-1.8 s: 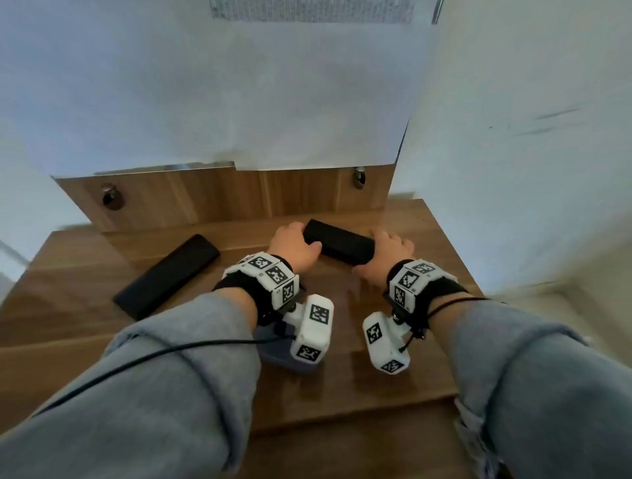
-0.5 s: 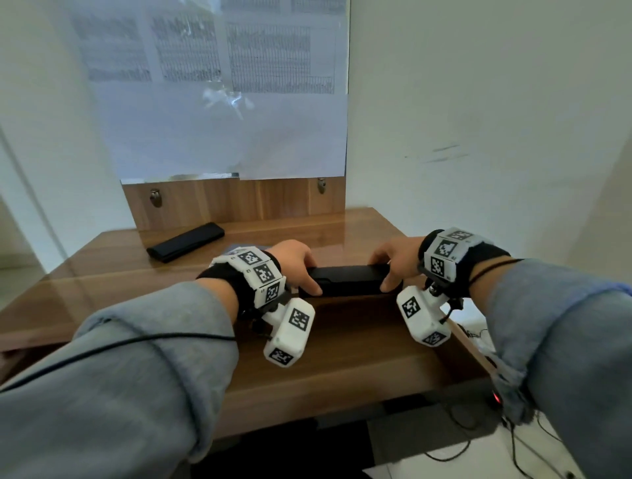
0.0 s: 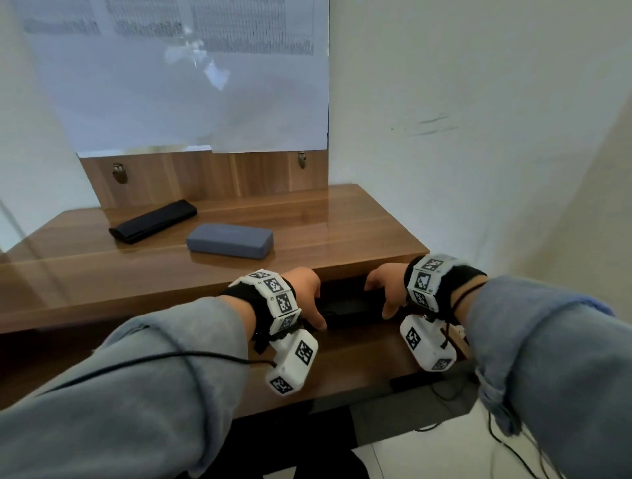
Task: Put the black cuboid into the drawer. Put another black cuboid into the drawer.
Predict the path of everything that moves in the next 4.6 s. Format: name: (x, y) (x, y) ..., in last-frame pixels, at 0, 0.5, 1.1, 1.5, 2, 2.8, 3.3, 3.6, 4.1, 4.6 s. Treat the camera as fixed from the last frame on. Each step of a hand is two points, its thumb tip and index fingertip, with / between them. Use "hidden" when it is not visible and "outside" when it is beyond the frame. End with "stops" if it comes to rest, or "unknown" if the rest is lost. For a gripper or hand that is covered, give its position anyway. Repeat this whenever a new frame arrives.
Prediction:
black cuboid case: (351, 305) (354, 307) (336, 310) stops
flat black cuboid case: (153, 221) (153, 221) (153, 221) (153, 221) (160, 218) (157, 205) (256, 239) (328, 289) (361, 329) (360, 322)
left hand: (327, 325)/(316, 298) (332, 327)/(320, 315) (314, 300)/(305, 290) (189, 243)/(186, 243) (152, 235)/(134, 229) (141, 223)/(127, 219) (239, 254)/(232, 249) (315, 299)/(299, 282) (352, 351)/(337, 333) (341, 338)/(333, 312)
right hand: (386, 314)/(369, 288) (377, 322)/(377, 300) (343, 290)/(350, 289) (219, 239)/(224, 238) (172, 226)/(181, 222) (169, 218)/(173, 192) (277, 256)/(267, 225) (356, 303)/(339, 272) (398, 343)/(376, 319) (384, 332)/(371, 299)

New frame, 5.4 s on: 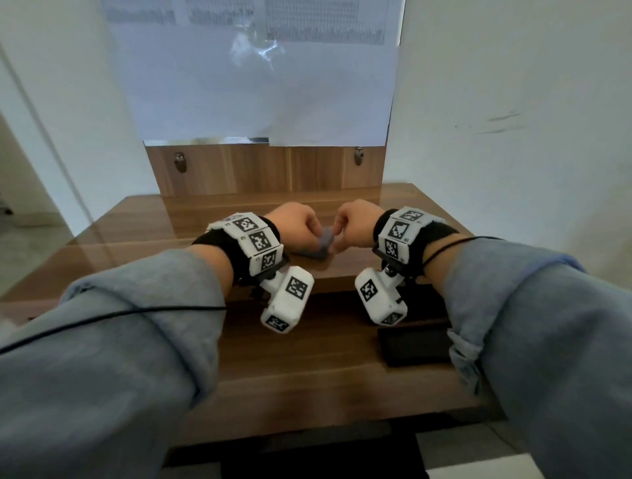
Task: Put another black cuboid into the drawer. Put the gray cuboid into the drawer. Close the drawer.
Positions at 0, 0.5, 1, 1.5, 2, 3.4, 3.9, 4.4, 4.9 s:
gray cuboid case: (318, 244) (295, 241) (359, 285) (440, 357) (453, 375) hidden hidden hidden hidden
wooden drawer with black front: (291, 370) (291, 370) (291, 370) (291, 370) (291, 370) (290, 369) (288, 344) (280, 322) (277, 323)
left hand: (320, 245)/(320, 236) (274, 254)/(270, 220) (334, 304)/(325, 267) (407, 378)/(390, 349) (418, 392)/(397, 367) (251, 449)/(268, 360) (258, 361)/(265, 273) (260, 308)/(268, 265) (269, 304)/(267, 265)
right hand: (329, 251)/(334, 237) (305, 258)/(321, 238) (396, 300)/(385, 270) (488, 370)/(455, 333) (496, 361)/(465, 343) (296, 439)/(287, 371) (294, 361)/(285, 280) (291, 303)/(287, 269) (288, 298)/(289, 268)

